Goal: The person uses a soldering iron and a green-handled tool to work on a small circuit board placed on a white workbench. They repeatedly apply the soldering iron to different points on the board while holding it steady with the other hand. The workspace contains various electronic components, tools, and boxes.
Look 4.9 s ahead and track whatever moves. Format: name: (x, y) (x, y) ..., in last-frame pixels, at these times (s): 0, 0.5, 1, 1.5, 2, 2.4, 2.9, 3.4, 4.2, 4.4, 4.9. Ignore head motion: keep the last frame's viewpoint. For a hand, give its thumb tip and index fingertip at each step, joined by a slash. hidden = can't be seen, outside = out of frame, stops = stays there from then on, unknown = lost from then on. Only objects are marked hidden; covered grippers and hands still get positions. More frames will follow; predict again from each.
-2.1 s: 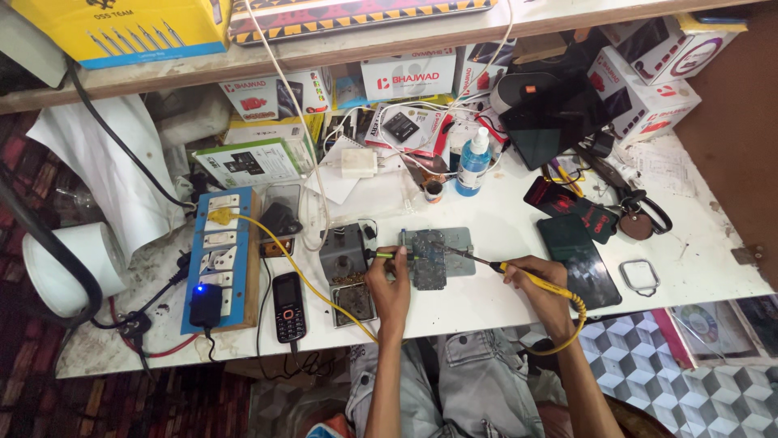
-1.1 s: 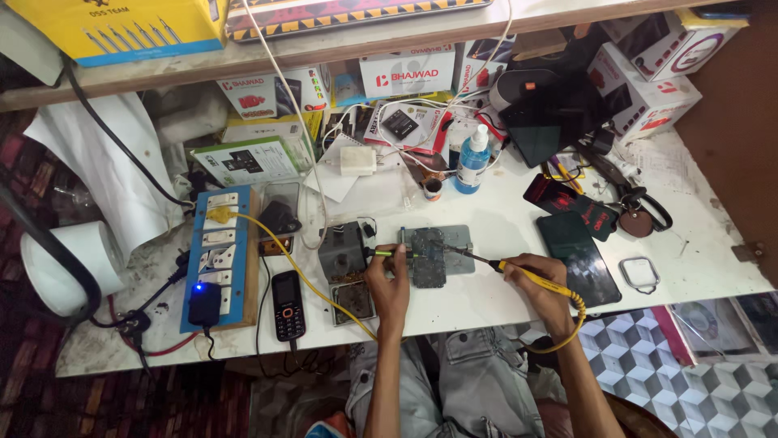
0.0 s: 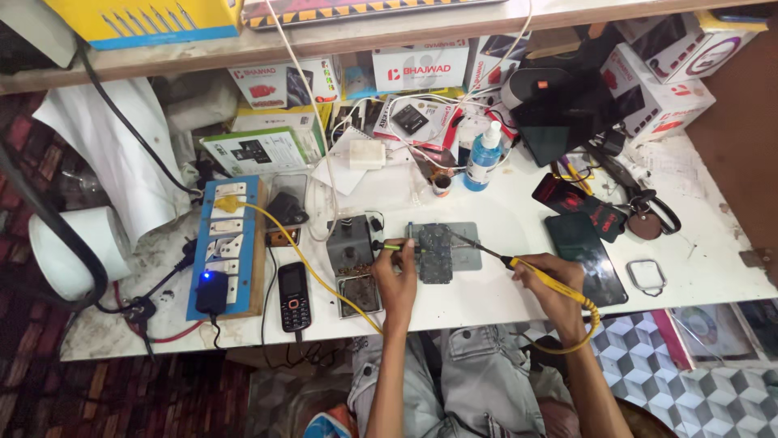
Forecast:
yellow soldering iron: (523, 266) (513, 273) (506, 270) (507, 267) (507, 266) (512, 264) (510, 264) (515, 270) stops
right hand: (522, 268)/(518, 266) (507, 269)/(508, 266) (500, 267)/(502, 263) (505, 267)/(503, 262) (502, 266)/(501, 261) (511, 261)/(506, 264) (509, 261)/(507, 268) (515, 267)/(507, 276) stops

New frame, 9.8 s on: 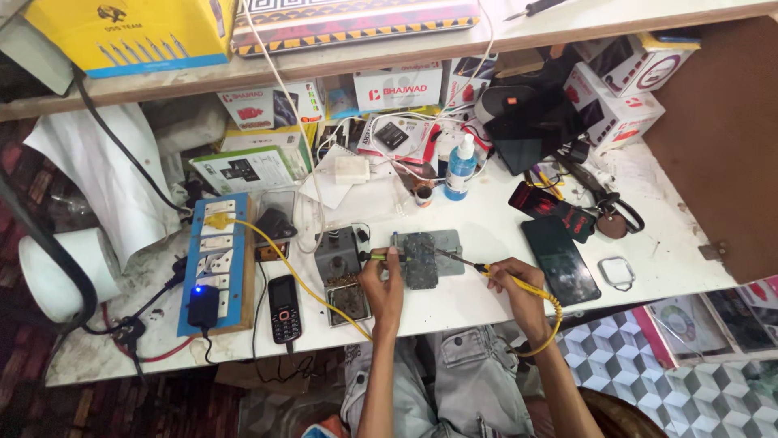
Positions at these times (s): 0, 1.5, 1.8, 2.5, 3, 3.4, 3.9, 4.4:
green-handled tool: (381, 257) hidden hidden (352, 417) hidden hidden hidden (349, 340)
left hand: (393, 249)/(397, 254) (405, 290)/(411, 280) (387, 307)/(398, 311) (366, 386)/(385, 385) (345, 374)/(358, 377) (344, 374)/(354, 377) (352, 375)/(356, 379) (363, 335)/(361, 334)

